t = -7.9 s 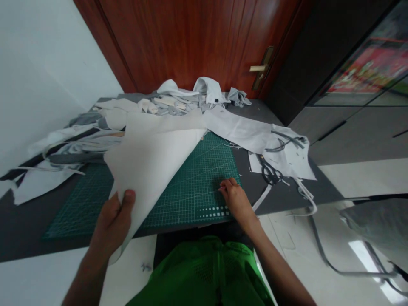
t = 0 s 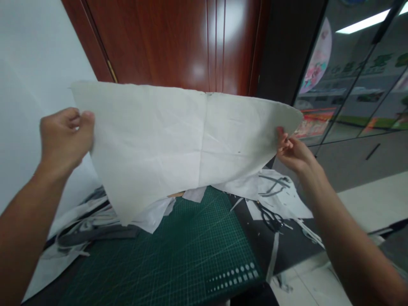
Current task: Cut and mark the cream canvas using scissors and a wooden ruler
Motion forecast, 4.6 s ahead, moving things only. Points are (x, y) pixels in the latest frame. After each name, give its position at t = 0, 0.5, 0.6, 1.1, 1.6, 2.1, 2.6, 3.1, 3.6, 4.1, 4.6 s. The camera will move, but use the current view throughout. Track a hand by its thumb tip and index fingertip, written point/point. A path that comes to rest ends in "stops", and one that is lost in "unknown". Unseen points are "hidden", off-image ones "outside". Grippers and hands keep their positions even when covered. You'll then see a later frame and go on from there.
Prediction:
cream canvas sheet: (188, 143) (164, 172) (159, 185) (191, 232) (193, 230) (193, 230) (193, 230) (191, 213) (190, 171) (192, 229) (194, 232)
pink tailor's chalk: (285, 141) (283, 162) (265, 193) (244, 264) (225, 256) (224, 241) (226, 239) outside outside (255, 293) (205, 237)
right hand: (282, 137)/(284, 128) (280, 158)/(274, 146) (263, 190)/(256, 177) (247, 269)/(235, 264) (223, 253)/(220, 264) (222, 239)/(224, 252) (223, 238)/(224, 245) outside (188, 225)/(187, 234) (256, 294)/outside (202, 235)/(202, 246)

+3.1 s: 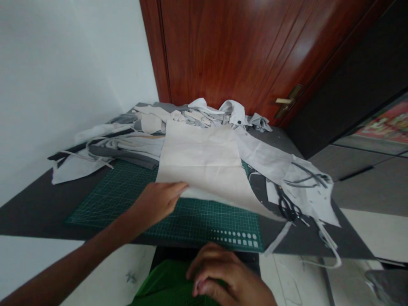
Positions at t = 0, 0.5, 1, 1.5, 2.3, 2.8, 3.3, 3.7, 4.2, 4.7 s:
cream canvas sheet: (205, 168) (225, 121) (202, 182) stops
pink tailor's chalk: (200, 285) (232, 271) (257, 260) (219, 195) (204, 175) (202, 177) (204, 186) (204, 192) (204, 211) (211, 210)
left hand: (178, 191)/(188, 190) (190, 81)/(190, 82) (168, 244)/(185, 237) (195, 181)/(201, 173) (194, 177)/(200, 173) (194, 176)/(201, 174) (194, 177)/(203, 172) (195, 176)/(203, 171) (194, 176)/(203, 171) (187, 174)/(196, 172)
right hand: (195, 294)/(191, 303) (200, 177)/(197, 184) (257, 262)/(250, 273) (217, 193)/(212, 201) (202, 176)/(204, 181) (202, 178)/(203, 184) (203, 188)/(202, 194) (203, 194)/(203, 200) (204, 214)/(202, 220) (210, 210)/(216, 224)

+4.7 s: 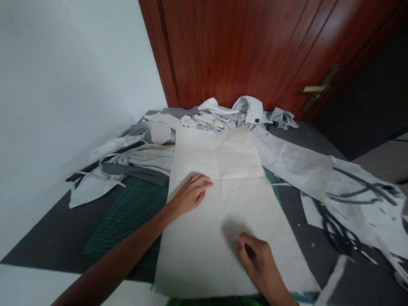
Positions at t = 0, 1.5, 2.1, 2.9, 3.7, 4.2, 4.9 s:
wooden ruler: hidden hidden (201, 216) (213, 224) (219, 229) (220, 231) (218, 214)
pink tailor's chalk: (237, 239) (245, 235) (245, 237) (247, 238) (249, 237) (247, 236) (225, 215)
right hand: (236, 239)/(245, 259) (245, 234)/(255, 253) (246, 236)/(257, 256) (247, 237)/(259, 257) (250, 237)/(260, 255) (247, 234)/(260, 257) (226, 216)/(226, 229)

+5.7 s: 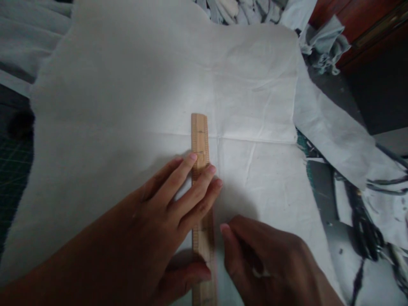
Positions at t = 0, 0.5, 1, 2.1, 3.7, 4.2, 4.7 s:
wooden ruler: (203, 217) (203, 213) (204, 216) (202, 205) (202, 199) (201, 193) (200, 188)
pink tailor's chalk: (224, 227) (217, 219) (220, 218) (222, 198) (214, 181) (211, 166) (210, 153)
left hand: (216, 270)/(231, 191) (207, 254)/(233, 204) (210, 249)/(231, 199) (203, 255)/(205, 179) (207, 253)/(211, 177) unknown
right hand: (227, 232)/(234, 265) (216, 226)/(215, 249) (217, 228)/(220, 254) (228, 204)/(238, 226) (209, 187)/(215, 210) unknown

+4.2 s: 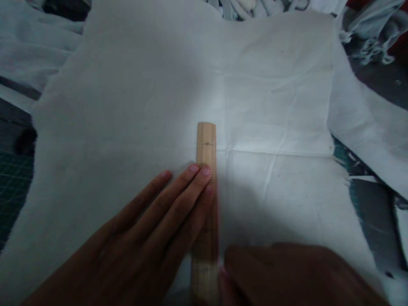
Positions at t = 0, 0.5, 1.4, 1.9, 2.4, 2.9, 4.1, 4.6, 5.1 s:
wooden ruler: (206, 217) (205, 211) (206, 214) (203, 227) (212, 270) (230, 159) (176, 163) (180, 163) (189, 165)
pink tailor's chalk: (220, 184) (218, 167) (216, 161) (252, 203) (388, 162) (351, 159) (295, 172) (294, 173) (278, 179)

